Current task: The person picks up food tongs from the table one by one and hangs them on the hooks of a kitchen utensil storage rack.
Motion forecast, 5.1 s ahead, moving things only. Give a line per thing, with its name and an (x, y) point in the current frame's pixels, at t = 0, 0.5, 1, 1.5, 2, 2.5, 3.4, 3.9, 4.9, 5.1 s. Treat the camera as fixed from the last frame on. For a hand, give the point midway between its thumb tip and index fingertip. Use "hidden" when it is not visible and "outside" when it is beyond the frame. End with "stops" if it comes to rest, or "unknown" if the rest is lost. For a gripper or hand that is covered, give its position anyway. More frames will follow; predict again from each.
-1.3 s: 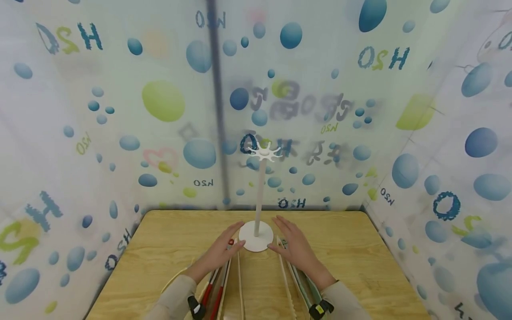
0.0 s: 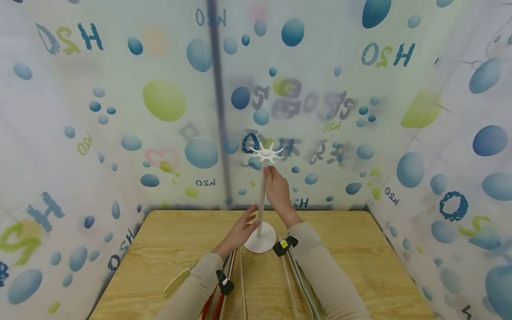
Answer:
white utensil rack: (262, 202) (263, 207) (265, 214) (267, 224) stops
steel tongs with cream tips: (180, 276) (180, 276) (180, 276) (180, 276) (180, 276) (180, 276) (180, 276) (180, 276) (210, 275) (210, 276)
left hand: (253, 212) (256, 220) (257, 230) (259, 240) (255, 239) (231, 236) (207, 254) (211, 258) stops
right hand: (261, 167) (261, 174) (264, 180) (265, 191) (274, 183) (268, 179) stops

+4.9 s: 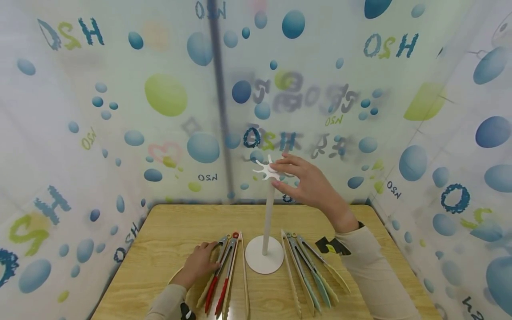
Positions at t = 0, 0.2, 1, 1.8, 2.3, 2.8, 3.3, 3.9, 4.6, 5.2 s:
steel tongs with cream tips: (208, 262) (208, 262) (210, 255) (222, 222) (231, 211) (238, 207) (246, 207) (249, 206) (251, 205) (255, 207)
left hand: (214, 254) (214, 254) (208, 250) (218, 218) (224, 208) (228, 207) (237, 207) (239, 209) (243, 208) (247, 206)

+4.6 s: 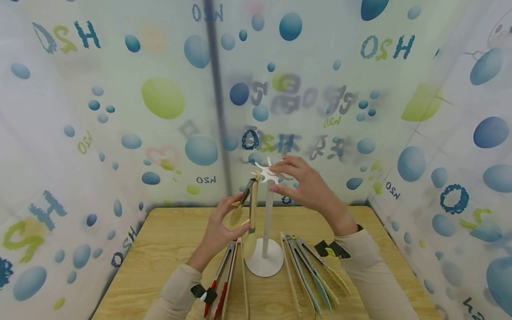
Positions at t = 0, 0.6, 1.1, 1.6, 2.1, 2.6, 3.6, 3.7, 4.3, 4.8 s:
steel tongs with cream tips: (249, 208) (253, 210) (255, 210) (256, 211) (258, 211) (264, 211) stops
left hand: (242, 210) (246, 209) (247, 208) (246, 208) (247, 208) (239, 206) (222, 249) (223, 254) (221, 261) (220, 262)

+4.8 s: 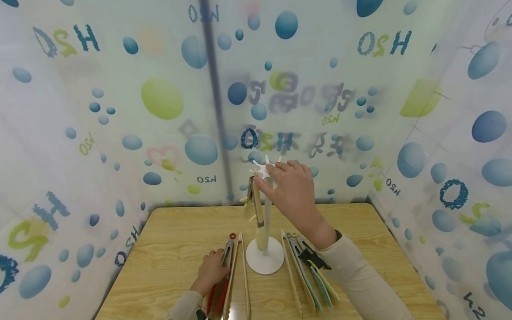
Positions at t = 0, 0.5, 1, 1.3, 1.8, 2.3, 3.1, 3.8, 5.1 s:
red and steel tongs: (222, 274) (221, 273) (221, 273) (220, 270) (219, 250) (219, 222) (225, 203) (230, 199) (241, 199)
left hand: (221, 260) (221, 259) (222, 261) (220, 258) (218, 237) (217, 211) (223, 197) (228, 197) (236, 201)
right hand: (256, 174) (256, 173) (256, 174) (256, 173) (257, 173) (257, 173) (259, 176) (262, 176) (265, 179)

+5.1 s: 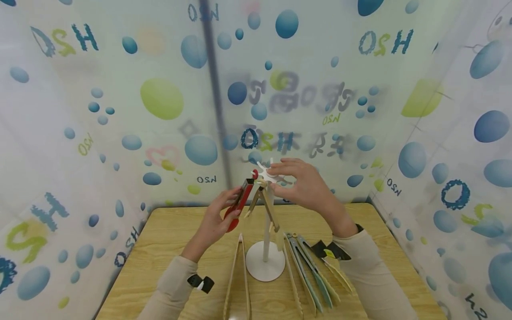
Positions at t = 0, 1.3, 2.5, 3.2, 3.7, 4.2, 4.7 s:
red and steel tongs: (242, 200) (251, 203) stops
left hand: (236, 201) (246, 201) (246, 202) (227, 210) (235, 239) (236, 259) (238, 267)

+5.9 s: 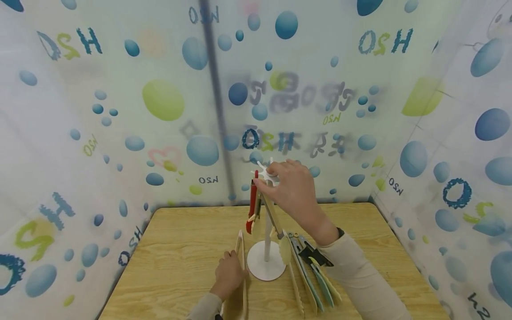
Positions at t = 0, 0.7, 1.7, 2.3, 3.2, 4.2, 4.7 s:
pale pink plastic tongs: (240, 273) (233, 238) (232, 205) (234, 196) (238, 196) stops
left hand: (236, 264) (228, 234) (229, 204) (233, 196) (237, 196) stops

